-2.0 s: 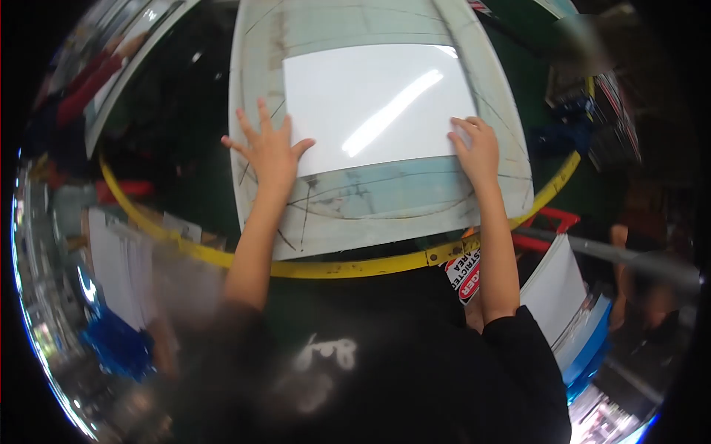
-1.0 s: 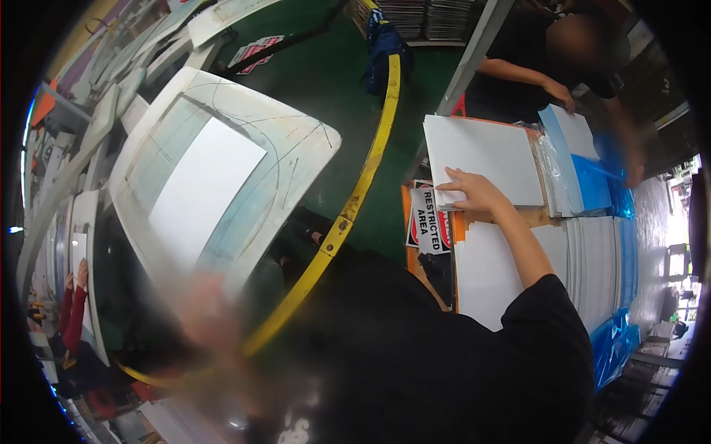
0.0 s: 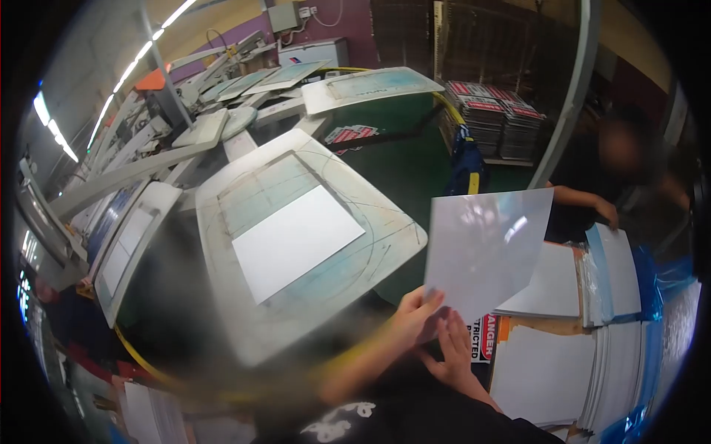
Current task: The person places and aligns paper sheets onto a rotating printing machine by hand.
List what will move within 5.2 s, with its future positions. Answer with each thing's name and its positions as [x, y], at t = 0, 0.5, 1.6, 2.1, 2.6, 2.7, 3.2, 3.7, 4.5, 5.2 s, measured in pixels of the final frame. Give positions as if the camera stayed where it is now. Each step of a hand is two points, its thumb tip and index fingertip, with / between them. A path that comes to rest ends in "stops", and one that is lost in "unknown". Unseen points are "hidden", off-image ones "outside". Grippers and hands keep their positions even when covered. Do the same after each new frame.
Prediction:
glossy white sheet: [487, 250] [347, 302] [334, 258] [282, 235] [277, 249] [275, 249] [274, 252] [292, 247] [275, 246] [295, 241]
left hand: [442, 297]/[439, 292] [296, 365]/[287, 363] [309, 334]/[302, 326] [272, 287]/[254, 270] [263, 295]/[253, 283] stops
right hand: [420, 351]/[439, 319] [419, 308]/[436, 277] [427, 268]/[438, 249] [356, 219]/[365, 198] [346, 230]/[356, 206] [344, 232]/[353, 207] [344, 235]/[355, 211] [341, 234]/[351, 210] [342, 235]/[350, 211] [405, 258]/[400, 235]

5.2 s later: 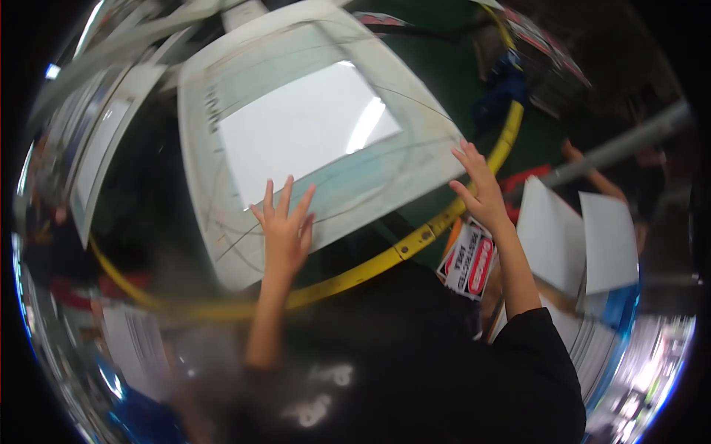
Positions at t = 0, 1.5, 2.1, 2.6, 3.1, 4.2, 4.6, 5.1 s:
glossy white sheet: [552, 235] [605, 255] [368, 154] [290, 114] [288, 132] [289, 127] [295, 130] [308, 128]
left hand: [308, 218]/[314, 191] [502, 333]/[511, 278] [293, 245]/[279, 219] [249, 178]/[223, 157] [254, 185]/[230, 166] [251, 182]/[231, 170] [249, 185]/[232, 168] [350, 276]/[345, 276]
right hand: [454, 182]/[454, 151] [580, 316]/[581, 311] [502, 195]/[537, 160] [381, 104]/[396, 91] [363, 119]/[384, 96] [363, 125]/[383, 98] [372, 137]/[369, 116] [524, 278]/[522, 248]

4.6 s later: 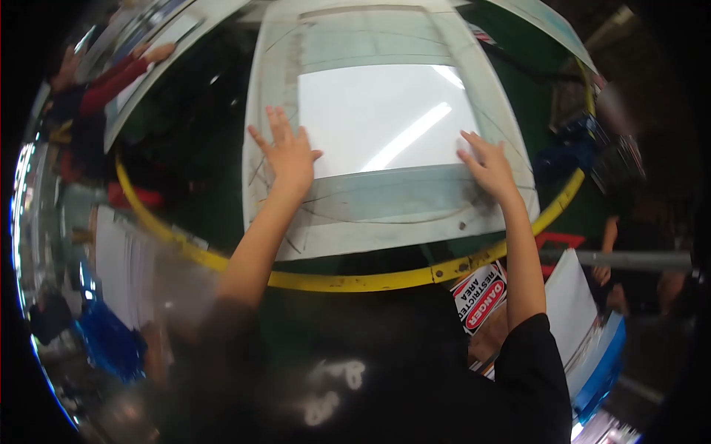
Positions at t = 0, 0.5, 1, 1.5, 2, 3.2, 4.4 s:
glossy white sheet: [561, 302] [561, 302] [567, 314] [635, 343] [574, 233] [442, 197] [380, 108]
left hand: [315, 155]/[301, 130] [400, 296]/[397, 296] [429, 312]/[436, 313] [477, 383]/[488, 358] [521, 343]/[523, 320] [356, 258]/[355, 238] [315, 170]/[296, 124]
right hand: [462, 159]/[465, 136] [531, 341]/[541, 313] [553, 336]/[561, 318] [571, 405]/[585, 407] [506, 359]/[538, 344] [526, 249]/[543, 228] [453, 139]/[492, 120]

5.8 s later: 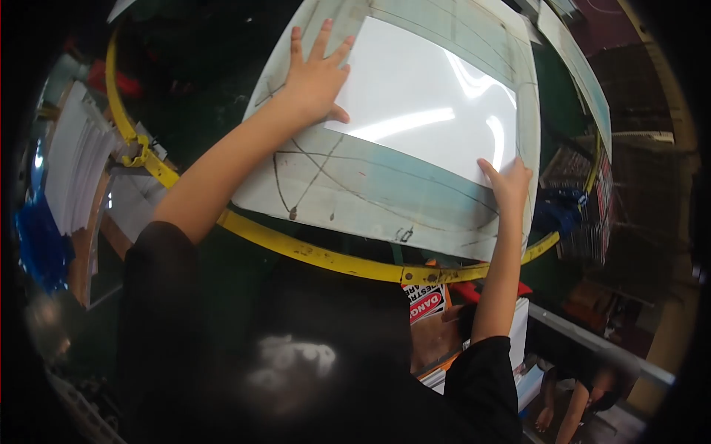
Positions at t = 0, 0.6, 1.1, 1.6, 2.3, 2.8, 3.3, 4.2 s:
glossy white sheet: [428, 100] [423, 94] [407, 89] [399, 73] stops
glossy white sheet: hidden hidden [504, 352] [504, 352] [520, 387] [519, 316] [454, 316] [473, 283]
left hand: [339, 122]/[343, 71] [338, 120]/[336, 75] [330, 112]/[342, 72] [413, 326]/[449, 322] [451, 403]/[472, 388] [463, 338]/[463, 325] [288, 310]/[370, 277] [375, 277]/[397, 282]
right hand: [480, 163]/[511, 162] [481, 161]/[511, 162] [479, 173]/[488, 166] [462, 354]/[481, 332] [494, 419]/[516, 408] [448, 387]/[498, 373] [503, 370]/[505, 354] [519, 361]/[521, 356]

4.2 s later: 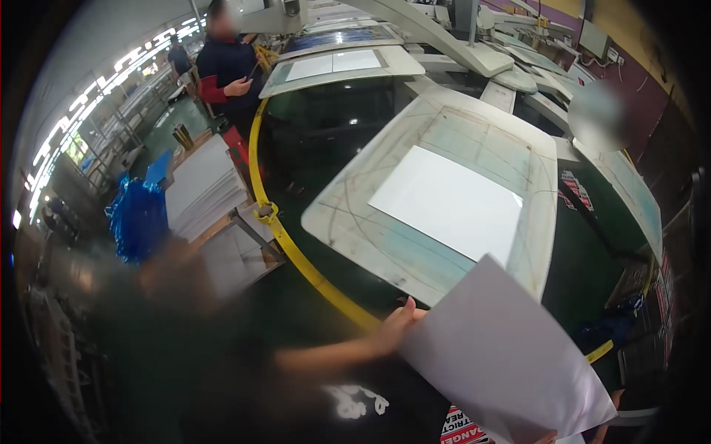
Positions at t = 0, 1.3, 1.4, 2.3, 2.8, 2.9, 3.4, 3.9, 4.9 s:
glossy white sheet: [505, 361] [503, 275] [503, 254] [478, 211] [470, 211] [468, 211] [468, 208] [483, 210] [562, 335]
glossy white sheet: hidden hidden hidden hidden hidden hidden hidden [547, 410] outside
left hand: [418, 301]/[435, 325] [429, 260]/[427, 246] [438, 236]/[436, 225] [418, 229]/[421, 198] [419, 229]/[420, 199] [419, 228]/[419, 200] [418, 227]/[419, 201] [419, 226]/[421, 200] [445, 391]/[452, 386]
right hand: [546, 434]/[549, 431] [531, 337]/[558, 334] [537, 311]/[566, 308] [516, 267]/[549, 256] [513, 268]/[545, 257] [513, 269]/[545, 257] [512, 266]/[543, 256] [508, 272]/[519, 262] outside

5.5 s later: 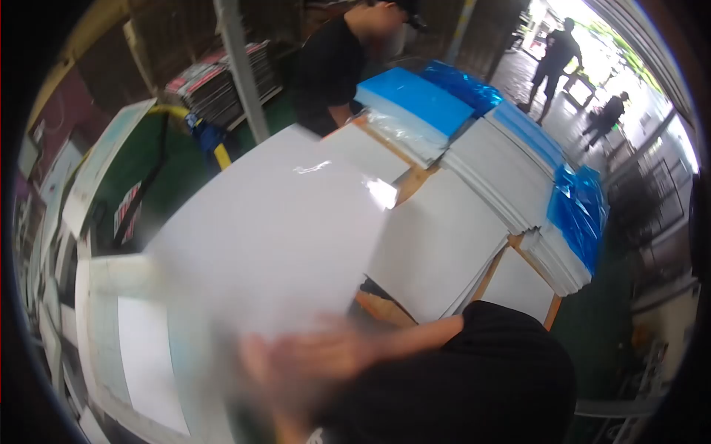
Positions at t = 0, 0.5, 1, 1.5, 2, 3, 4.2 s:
glossy white sheet: [272, 244] [221, 302] [211, 388] [173, 364] [147, 391] stops
left hand: [246, 337]/[253, 308] [199, 398]/[196, 384] outside [216, 434]/[212, 430] [178, 430]/[168, 432] [183, 422]/[157, 419] [183, 419]/[159, 420]
right hand: [311, 372]/[287, 369] [293, 271]/[298, 197] [279, 291]/[268, 268] [252, 276]/[253, 256] [182, 321]/[173, 288] [154, 336]/[137, 298] [165, 329]/[149, 308]

